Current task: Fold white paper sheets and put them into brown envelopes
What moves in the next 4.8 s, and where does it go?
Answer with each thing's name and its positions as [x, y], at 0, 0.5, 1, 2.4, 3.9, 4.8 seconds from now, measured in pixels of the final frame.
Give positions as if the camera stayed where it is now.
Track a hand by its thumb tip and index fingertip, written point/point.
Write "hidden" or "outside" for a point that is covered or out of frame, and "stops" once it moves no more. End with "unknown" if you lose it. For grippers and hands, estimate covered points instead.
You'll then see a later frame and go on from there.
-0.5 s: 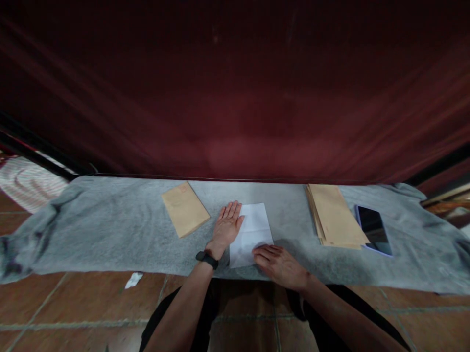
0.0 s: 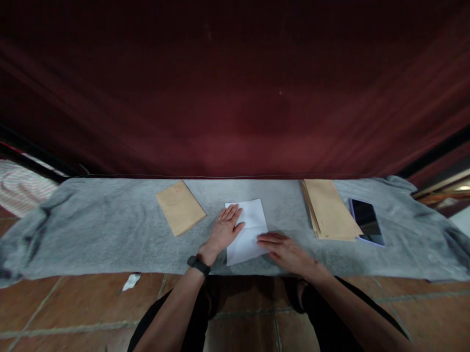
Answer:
white paper sheet: [246, 231] [247, 227] [248, 235] [246, 222] stops
right hand: [269, 252]/[255, 247] [270, 243]/[259, 240] [267, 256]/[259, 252] [263, 221]/[268, 220] [252, 229]/[252, 215] [253, 229]/[252, 215]

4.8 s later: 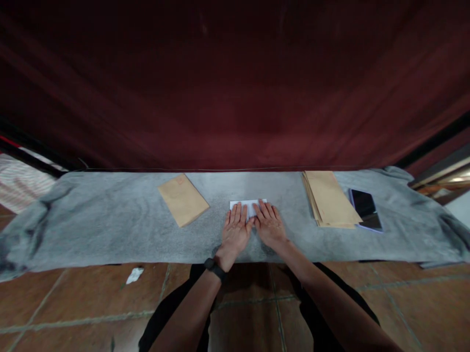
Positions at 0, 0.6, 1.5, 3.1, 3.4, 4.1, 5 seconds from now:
white paper sheet: [249, 211] [251, 212] [249, 213] [256, 200] [256, 211] stops
left hand: [250, 221]/[246, 207] [252, 221]/[239, 205] [242, 218]/[234, 205] [246, 209]/[230, 197] [242, 212]/[227, 189] [257, 216]/[254, 203] [251, 221]/[244, 207]
right hand: [255, 219]/[254, 206] [268, 217]/[267, 204] [260, 219]/[262, 204] [263, 203]/[254, 202] [274, 204]/[271, 199] [259, 220]/[254, 206] [269, 216]/[270, 202]

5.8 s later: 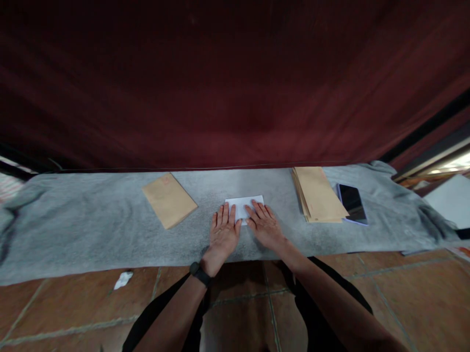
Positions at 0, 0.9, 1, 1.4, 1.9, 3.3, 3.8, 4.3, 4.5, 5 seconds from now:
white paper sheet: [245, 209] [243, 210] [244, 210] [245, 210] [238, 194] [248, 212] stops
left hand: [239, 222]/[233, 207] [244, 231]/[242, 219] [240, 228]/[242, 220] [243, 226]/[245, 218] [235, 205]/[238, 208] [233, 215]/[231, 204] [256, 221]/[252, 206] [249, 219]/[240, 205] [255, 222]/[253, 208] [264, 226]/[266, 215]
right hand: [248, 221]/[246, 208] [255, 218]/[257, 204] [256, 217]/[257, 204] [264, 210]/[262, 199] [271, 196]/[270, 186] [250, 220]/[251, 206] [255, 220]/[252, 205] [263, 218]/[263, 204] [264, 219]/[263, 205] [270, 216]/[266, 199]

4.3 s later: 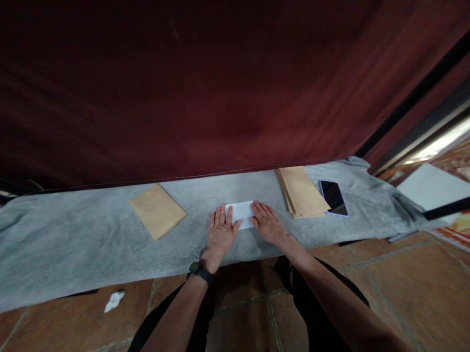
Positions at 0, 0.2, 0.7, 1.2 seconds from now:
left hand: [238, 221]/[230, 208] [244, 224]/[241, 210] [253, 227]/[254, 216] [253, 210]/[254, 200]

